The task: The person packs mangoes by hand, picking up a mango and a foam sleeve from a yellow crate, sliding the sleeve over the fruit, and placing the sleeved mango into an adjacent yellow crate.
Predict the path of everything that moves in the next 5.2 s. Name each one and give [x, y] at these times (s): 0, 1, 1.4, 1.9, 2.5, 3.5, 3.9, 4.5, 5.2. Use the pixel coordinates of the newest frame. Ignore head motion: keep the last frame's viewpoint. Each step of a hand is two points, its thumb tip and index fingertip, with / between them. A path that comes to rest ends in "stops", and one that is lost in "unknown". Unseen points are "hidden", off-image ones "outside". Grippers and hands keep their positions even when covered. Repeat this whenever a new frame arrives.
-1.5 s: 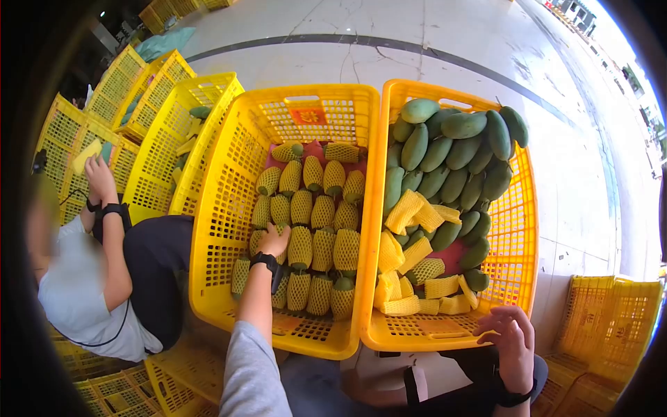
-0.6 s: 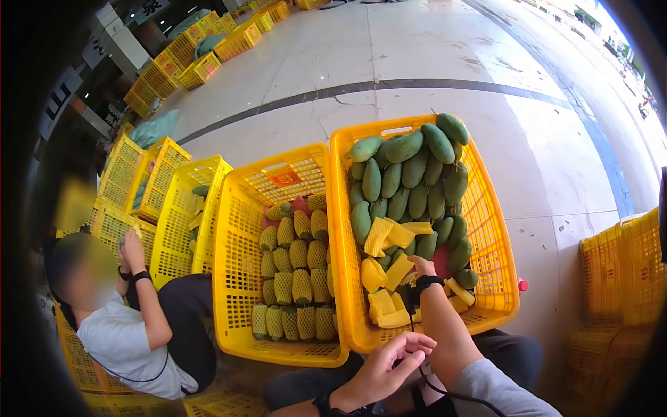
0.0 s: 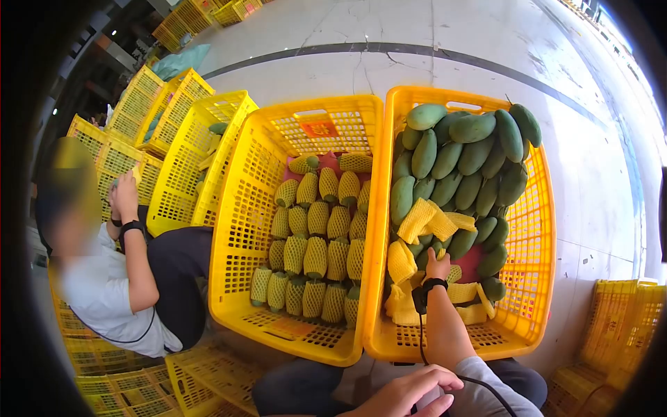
green mango: hidden [416, 376] [484, 377] [489, 390] [492, 366] [494, 401] [458, 398] [444, 351] [433, 375]
yellow foam sleeve: [440, 253] [384, 353] [459, 378] [485, 399] [451, 376] [435, 351] [406, 359] [440, 356] [432, 383]
left hand: [451, 391]/[460, 380] [398, 339]/[438, 332] [471, 383]/[461, 326] [466, 407]/[474, 375] [414, 367]/[430, 353] [421, 316]/[437, 314] [426, 341]/[413, 326] [449, 377]/[462, 366] [435, 389]/[438, 350]
right hand: [430, 247]/[438, 254] [449, 344]/[438, 325] [507, 358]/[484, 337] [507, 364]/[478, 346] [483, 388]/[479, 355] outside/[473, 378] outside/[450, 392] [435, 373]/[449, 356] [457, 395]/[447, 379]

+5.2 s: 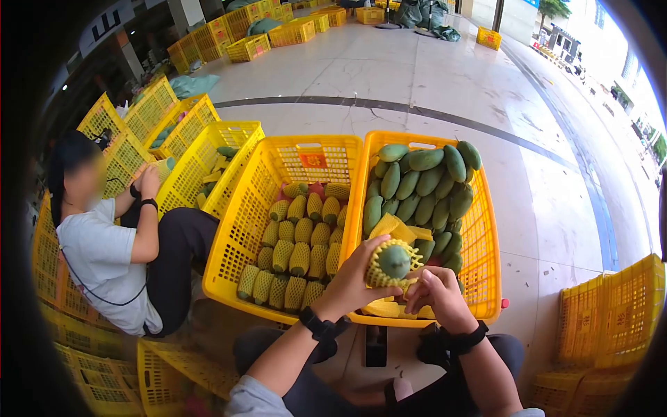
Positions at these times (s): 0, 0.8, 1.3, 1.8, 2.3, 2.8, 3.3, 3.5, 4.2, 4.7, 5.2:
green mango: [393, 263] [341, 254] [259, 244] [268, 249] stops
yellow foam sleeve: [393, 265] [341, 256] [259, 244] [268, 249] stops
green mango: hidden hidden hidden hidden hidden hidden [388, 268] [401, 257] [468, 253] [436, 256] [433, 267]
left hand: [398, 285]/[394, 247] [343, 248]/[346, 236] [268, 245]/[247, 235] [275, 248]/[263, 241] [382, 263]/[390, 260] [395, 285]/[405, 289] [393, 281]/[404, 287] [396, 271]/[404, 274] [392, 253]/[399, 230] [375, 240]/[374, 230] [380, 245]/[388, 244]
right hand: [415, 282]/[406, 282] [436, 265]/[440, 256] [427, 266]/[431, 256] [425, 269]/[428, 257] [442, 237]/[436, 240] [379, 254]/[385, 263] [390, 257]/[390, 267] [412, 243]/[401, 253] [484, 226]/[459, 231] [440, 267]/[417, 259] [429, 285]/[416, 273]

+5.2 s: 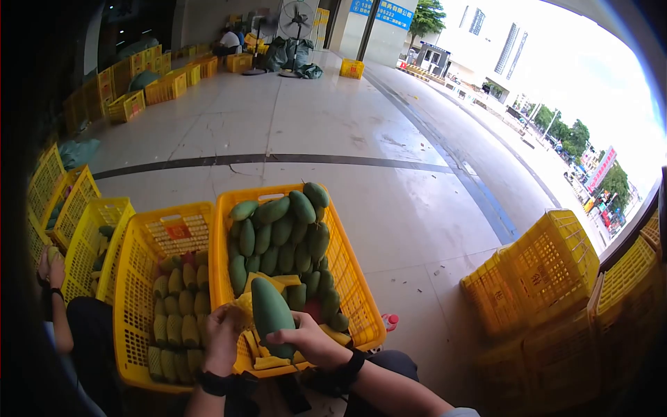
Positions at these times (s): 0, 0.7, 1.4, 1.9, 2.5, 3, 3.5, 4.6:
green mango: [273, 318] [269, 323] [251, 324] [255, 327] [254, 358] [260, 368] [150, 306] [147, 324]
yellow foam sleeve: [240, 311] [250, 322] [239, 315] [255, 327] [256, 363] [260, 366] [149, 304] [147, 324]
left hand: [230, 307]/[238, 304] [249, 309]/[250, 312] [261, 332]/[260, 319] [271, 357]/[276, 331] [257, 352]/[254, 328] [255, 343]/[264, 335] [113, 297]/[147, 280] [153, 318]/[147, 311]
right hand: [270, 336]/[264, 326] [270, 353]/[262, 334] [263, 354]/[264, 342] [276, 350]/[266, 343] [257, 345]/[262, 344] [262, 333]/[263, 333] [291, 301]/[290, 291] [286, 312]/[294, 313]

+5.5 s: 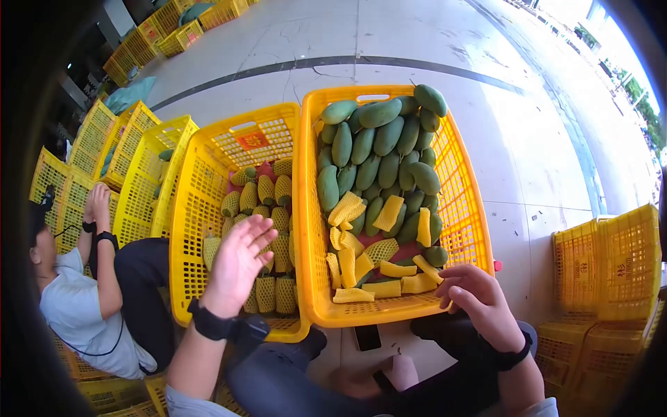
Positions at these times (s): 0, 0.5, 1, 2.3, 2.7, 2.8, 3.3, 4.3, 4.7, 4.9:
green mango: hidden hidden hidden hidden hidden hidden hidden [326, 348] [372, 380] [367, 367]
yellow foam sleeve: [424, 226] [424, 226] hidden hidden hidden hidden hidden [402, 336] [386, 338] [364, 347]
left hand: [244, 228]/[258, 222] [374, 328]/[388, 326] [327, 319]/[343, 321] [322, 322]/[337, 323] [319, 320]/[335, 325] [317, 320]/[333, 324] [303, 338]/[320, 344] [287, 323]/[337, 287] [363, 346]/[403, 334] [359, 320]/[395, 316]
right hand: [452, 288]/[442, 276] [435, 195]/[442, 195] [408, 211]/[421, 232] [406, 223]/[416, 243] [404, 219]/[401, 223] [401, 218]/[399, 223] [406, 218]/[406, 224] [427, 321]/[345, 293] [393, 300]/[330, 276] [391, 308]/[402, 248]

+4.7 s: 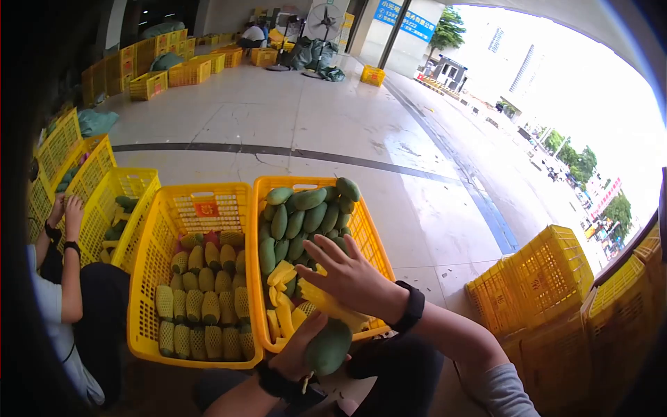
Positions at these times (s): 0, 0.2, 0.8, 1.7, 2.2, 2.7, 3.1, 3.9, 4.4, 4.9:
green mango: [327, 347] [322, 342] [334, 303] [348, 275] [328, 300] [334, 284] [327, 291] [307, 294] [307, 307] [230, 280]
yellow foam sleeve: [331, 302] [320, 294] [271, 266] [320, 297] [285, 291] [280, 292] [296, 303] [309, 294] [305, 307] [230, 279]
left hand: [318, 314]/[341, 313] [312, 303]/[334, 305] [273, 272]/[285, 250] [325, 317]/[317, 291] [314, 298]/[308, 292] [272, 275]/[287, 276] [300, 282]/[295, 285] [330, 311]/[331, 298] [311, 322]/[304, 284] [220, 265]/[234, 266]
right hand: [332, 284]/[298, 266] [332, 281]/[335, 240] [333, 295]/[315, 304] [349, 297]/[336, 276] [341, 321]/[318, 295] [337, 302]/[322, 295] [333, 319]/[320, 297] [317, 318]/[319, 311] [343, 316]/[321, 311] [354, 291]/[339, 291]

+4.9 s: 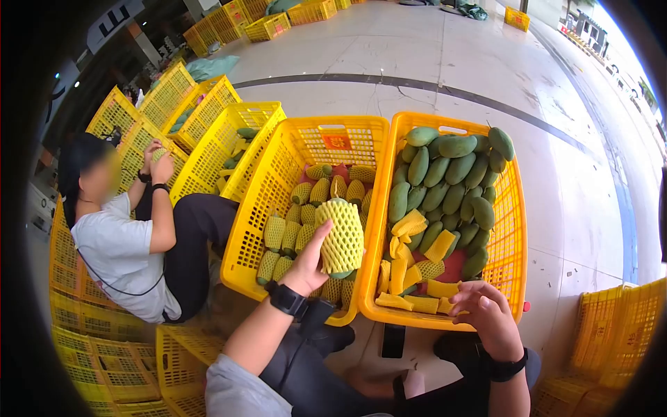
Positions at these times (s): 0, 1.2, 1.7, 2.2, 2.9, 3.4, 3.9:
green mango: [339, 238] [236, 406] hidden hidden hidden hidden hidden
yellow foam sleeve: [339, 237] [236, 406] hidden hidden hidden hidden hidden
green mango: hidden hidden hidden hidden hidden [461, 195] [483, 296]
yellow foam sleeve: [440, 246] [440, 246] [440, 246] [440, 246] [444, 251] [469, 215] [414, 249]
left hand: [327, 221]/[349, 220] [225, 398]/[231, 398] [186, 356]/[190, 351] [415, 251]/[422, 235] [392, 273]/[400, 269] [439, 262]/[421, 238] [399, 270]/[395, 265]
right hand: [478, 299]/[462, 290] [487, 302]/[474, 299] [503, 292]/[490, 290] [482, 243]/[480, 248] [442, 251]/[446, 246] [464, 223]/[457, 202] [482, 319]/[468, 278]

